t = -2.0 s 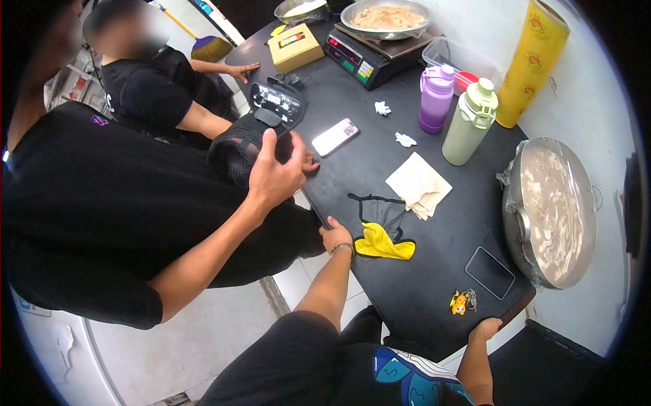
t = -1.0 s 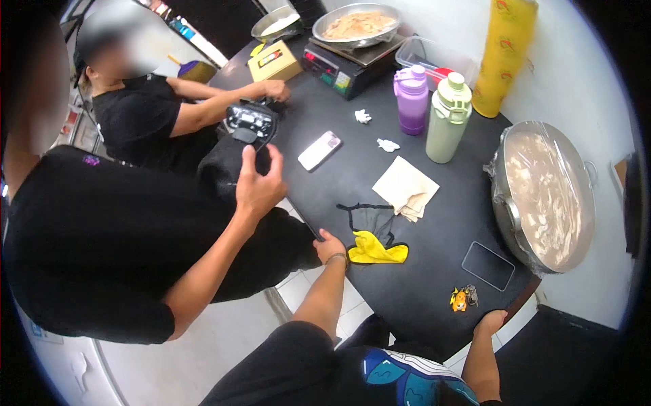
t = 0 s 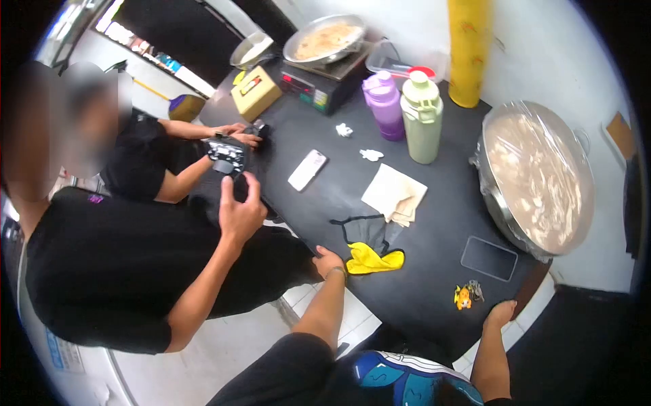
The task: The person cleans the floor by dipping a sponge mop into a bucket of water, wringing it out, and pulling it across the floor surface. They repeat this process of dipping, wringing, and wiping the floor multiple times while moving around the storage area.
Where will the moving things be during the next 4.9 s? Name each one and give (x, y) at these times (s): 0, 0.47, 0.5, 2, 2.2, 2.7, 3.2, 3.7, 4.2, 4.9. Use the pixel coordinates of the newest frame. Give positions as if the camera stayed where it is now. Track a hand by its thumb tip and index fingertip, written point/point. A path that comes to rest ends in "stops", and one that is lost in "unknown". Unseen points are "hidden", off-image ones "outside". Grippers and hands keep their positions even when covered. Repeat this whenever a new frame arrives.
right hand: (515, 300)/(509, 303) (508, 302)/(506, 304) (508, 302)/(506, 305) (510, 299)/(505, 297) (508, 293)/(502, 289) (505, 297)/(498, 293) (504, 295)/(496, 294) (505, 300)/(501, 300) (496, 300)/(500, 292) (494, 344)/(492, 340)

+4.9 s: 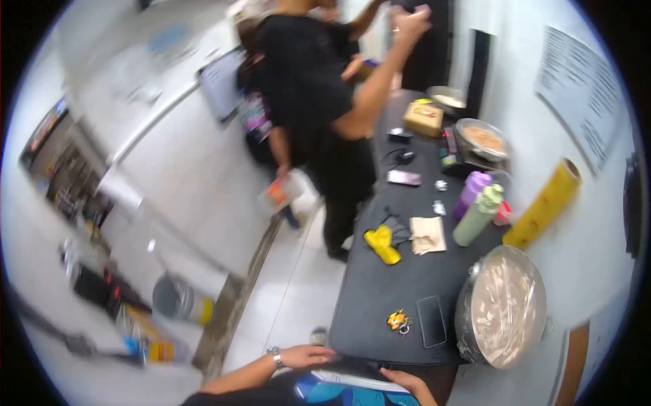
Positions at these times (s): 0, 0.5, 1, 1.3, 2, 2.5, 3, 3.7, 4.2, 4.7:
grey plastic bucket: (181, 301) (181, 301) (181, 301) (181, 301) (186, 299) (179, 285) (132, 255) (117, 236) (123, 223) (134, 218)
sponge mop with metal handle: (170, 276) (170, 276) (170, 276) (170, 276) (165, 279) (139, 275) (110, 237) (96, 218) (106, 210) (112, 206)
left hand: (326, 360)/(333, 355) (275, 376)/(282, 374) (185, 340)/(194, 340) (171, 322)/(176, 324) (160, 310)/(159, 316) (146, 298)/(148, 302) (103, 259)/(105, 263) (91, 236)/(93, 240) (99, 219)/(100, 223) (108, 214)/(110, 216)
right hand: (381, 371)/(378, 374) (311, 364)/(310, 364) (231, 335)/(233, 334) (186, 277)/(186, 273) (148, 249)/(149, 251) (113, 255)/(117, 257) (91, 212)/(93, 215) (81, 196)/(83, 200) (93, 192)/(96, 194) (97, 195)/(101, 196)

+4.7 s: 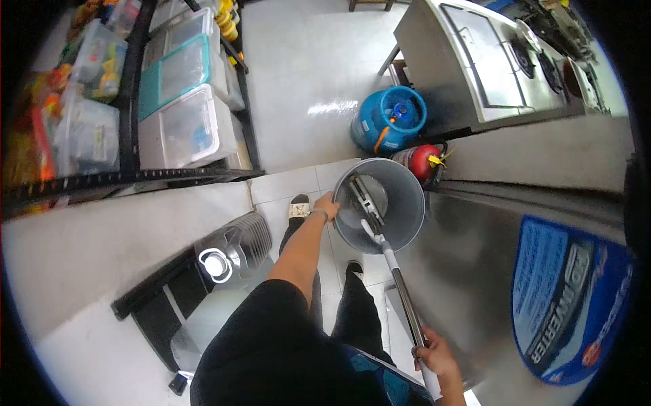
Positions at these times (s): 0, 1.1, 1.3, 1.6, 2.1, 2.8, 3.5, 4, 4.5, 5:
grey plastic bucket: (378, 205) (362, 200) stops
sponge mop with metal handle: (393, 264) (408, 284) (413, 287) (402, 275) (399, 242) (464, 176) (342, 101) (343, 101) (344, 106) (334, 80)
left hand: (339, 205)/(334, 196) (367, 246)/(364, 243) (376, 249)/(372, 248) (320, 203)/(315, 203) (281, 161)/(278, 165) (293, 159)/(289, 163) (363, 98)/(363, 104) (364, 102)/(356, 102) (259, 119)/(255, 116) (266, 85)/(261, 86)
right hand: (414, 353)/(415, 333) (463, 390)/(457, 365) (469, 400)/(462, 376) (435, 391)/(433, 363) (438, 355)/(433, 335) unknown

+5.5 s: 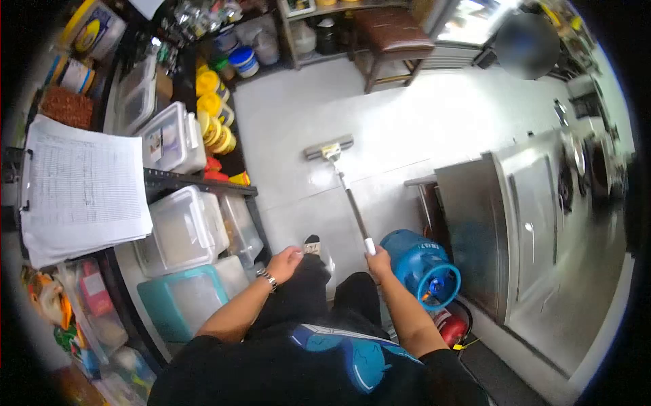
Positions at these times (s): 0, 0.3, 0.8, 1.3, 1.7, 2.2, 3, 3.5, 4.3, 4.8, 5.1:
sponge mop with metal handle: (349, 193) (333, 161) (327, 133) (320, 107) (309, 91) (308, 86) (300, 76) (304, 62) (315, 62) (319, 53) (324, 44)
left hand: (299, 257)/(298, 252) (280, 245)/(280, 240) (275, 238)/(275, 234) (290, 211)/(285, 206) (292, 205)/(284, 197) (288, 202)/(282, 194) (293, 191)/(288, 186) (314, 91)/(319, 96) (319, 73)/(311, 73) (336, 84)/(325, 73) (352, 68)/(335, 56)
right hand: (366, 252)/(372, 249) (353, 220)/(357, 219) (346, 189)/(350, 187) (339, 152)/(343, 152) (327, 132)/(332, 133) (326, 126)/(331, 125) (311, 110)/(318, 113) (321, 85)/(325, 94) (401, 237)/(398, 239) (357, 76)/(356, 84) (337, 62)/(336, 71)

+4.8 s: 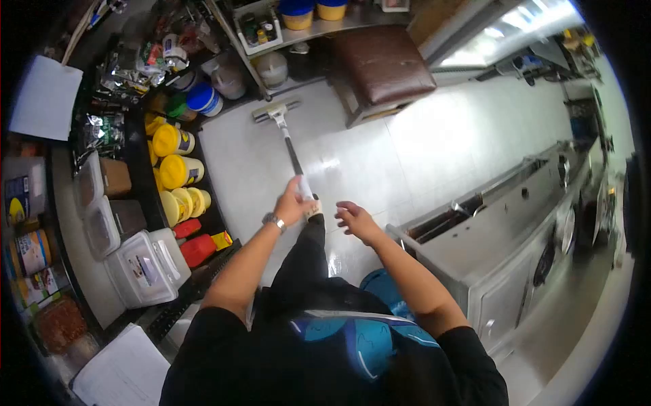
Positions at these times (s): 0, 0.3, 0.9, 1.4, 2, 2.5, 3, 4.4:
sponge mop with metal handle: (290, 148) (295, 125) (319, 105) (335, 79) (345, 84) (332, 86) (324, 100) (385, 399)
left hand: (313, 205)/(299, 180) (332, 188)/(310, 157) (359, 141)/(354, 139) (393, 184)/(388, 185) (415, 224)/(410, 227) (397, 216)/(395, 216) (392, 313)/(391, 311) outside
right hand: (339, 209)/(337, 207) (314, 162)/(313, 169) (349, 144)/(351, 151) (387, 73)/(381, 72) (396, 78)/(384, 78) (382, 67)/(378, 65) (367, 73)/(362, 72) (420, 331)/(396, 338)

